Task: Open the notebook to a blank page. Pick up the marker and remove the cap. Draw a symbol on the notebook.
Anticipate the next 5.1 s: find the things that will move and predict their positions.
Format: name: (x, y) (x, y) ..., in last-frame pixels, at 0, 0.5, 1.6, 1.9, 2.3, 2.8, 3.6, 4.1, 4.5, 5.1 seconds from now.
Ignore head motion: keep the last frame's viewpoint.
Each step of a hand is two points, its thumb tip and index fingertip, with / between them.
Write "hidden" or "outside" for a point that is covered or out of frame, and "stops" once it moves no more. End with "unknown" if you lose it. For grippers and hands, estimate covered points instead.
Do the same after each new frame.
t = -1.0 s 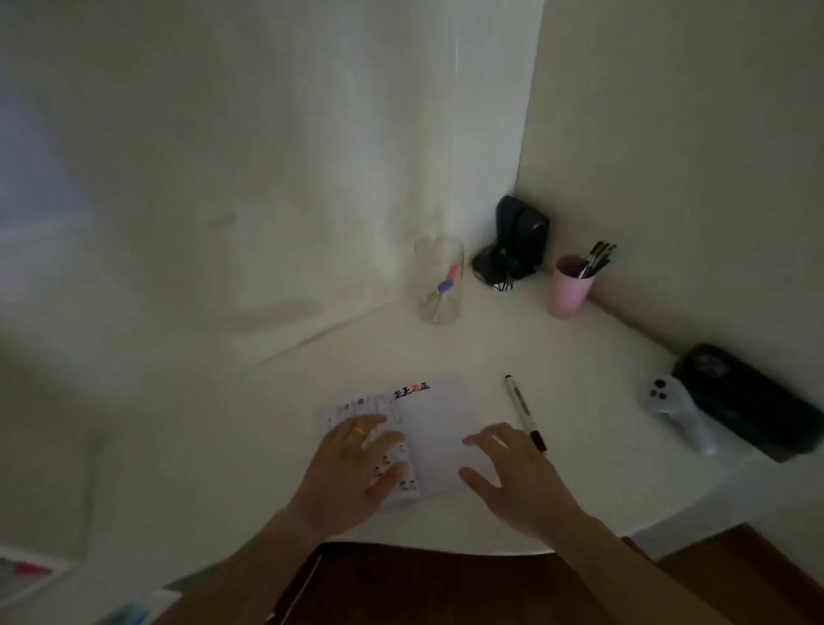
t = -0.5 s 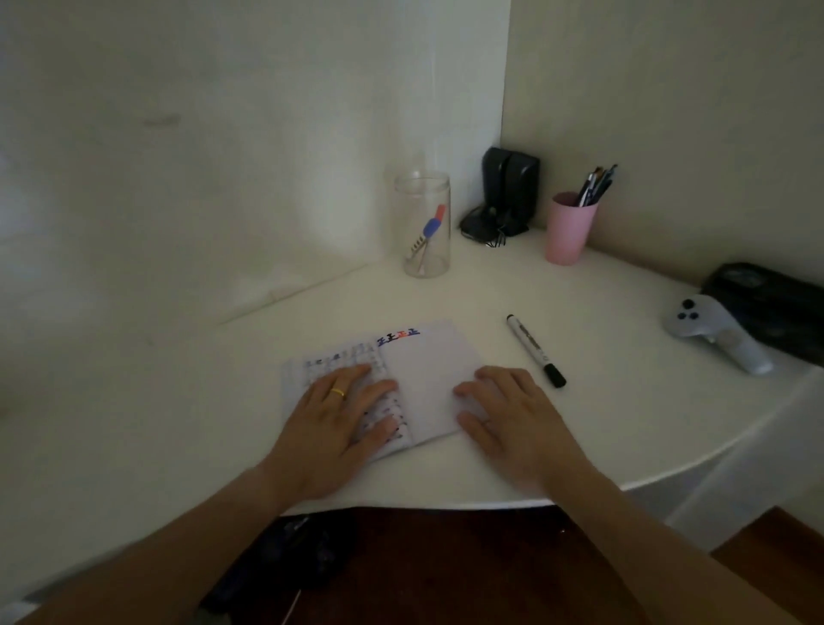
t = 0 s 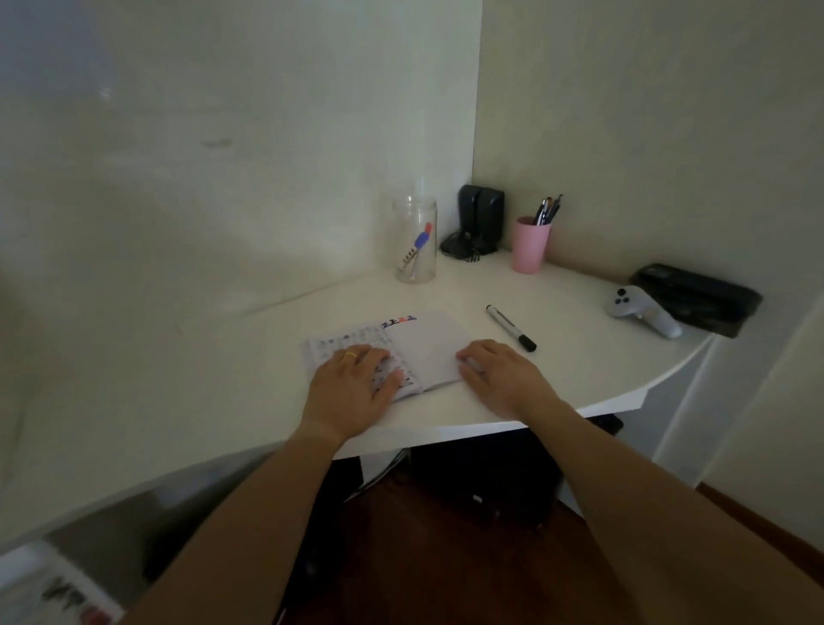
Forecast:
white marker with black ends: (510, 326) (501, 318) (421, 294) (424, 281) (426, 275) (456, 268) (453, 296) stops
black marker cap: (527, 343) hidden (392, 317) (393, 306) (398, 298) (389, 301) (395, 337) stops
left hand: (396, 374)/(382, 364) (398, 374)/(384, 363) (401, 309)/(389, 308) (395, 286)/(382, 306) (390, 284)/(380, 310) (388, 294)/(386, 302) (393, 323)/(401, 324) stops
right hand: (465, 365)/(461, 358) (501, 324)/(509, 310) (406, 290)/(404, 294) (410, 277)/(400, 284) (414, 265)/(405, 278) (445, 263)/(437, 269) (426, 302)/(425, 302) stops

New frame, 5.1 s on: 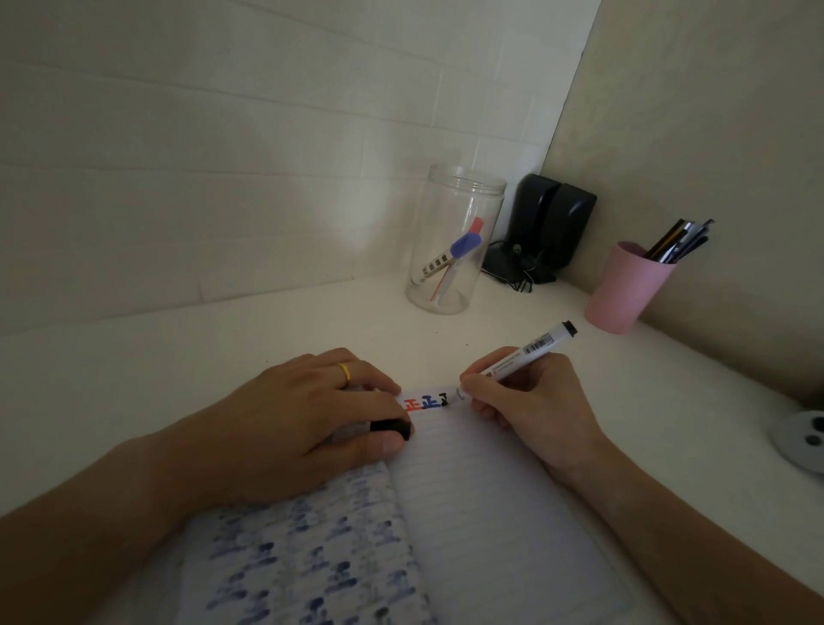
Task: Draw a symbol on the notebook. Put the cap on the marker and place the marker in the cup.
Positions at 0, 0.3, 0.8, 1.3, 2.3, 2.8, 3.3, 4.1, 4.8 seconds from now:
white marker with black ends: (510, 365) (520, 359) (518, 345) (483, 353) (470, 390) (484, 395) (479, 348) (470, 196) (447, 260)
black marker cap: (391, 429) (392, 428) (371, 362) (360, 363) (388, 396) (468, 315) (521, 299) (489, 255) (460, 216)
left hand: (402, 434)/(417, 426) (399, 434)/(417, 424) (376, 361)/(373, 376) (365, 367)/(357, 376) (393, 384)/(365, 414) (363, 336)/(343, 350) (332, 349)/(322, 361) (331, 348)/(315, 359) (382, 425)/(373, 392)
right hand: (467, 381)/(466, 385) (476, 374)/(476, 379) (516, 336)/(489, 328) (495, 357)/(474, 345) (478, 395)/(452, 375) (477, 392)/(465, 336) (494, 330)/(519, 291) (489, 169)/(476, 163) (487, 410)/(491, 385)

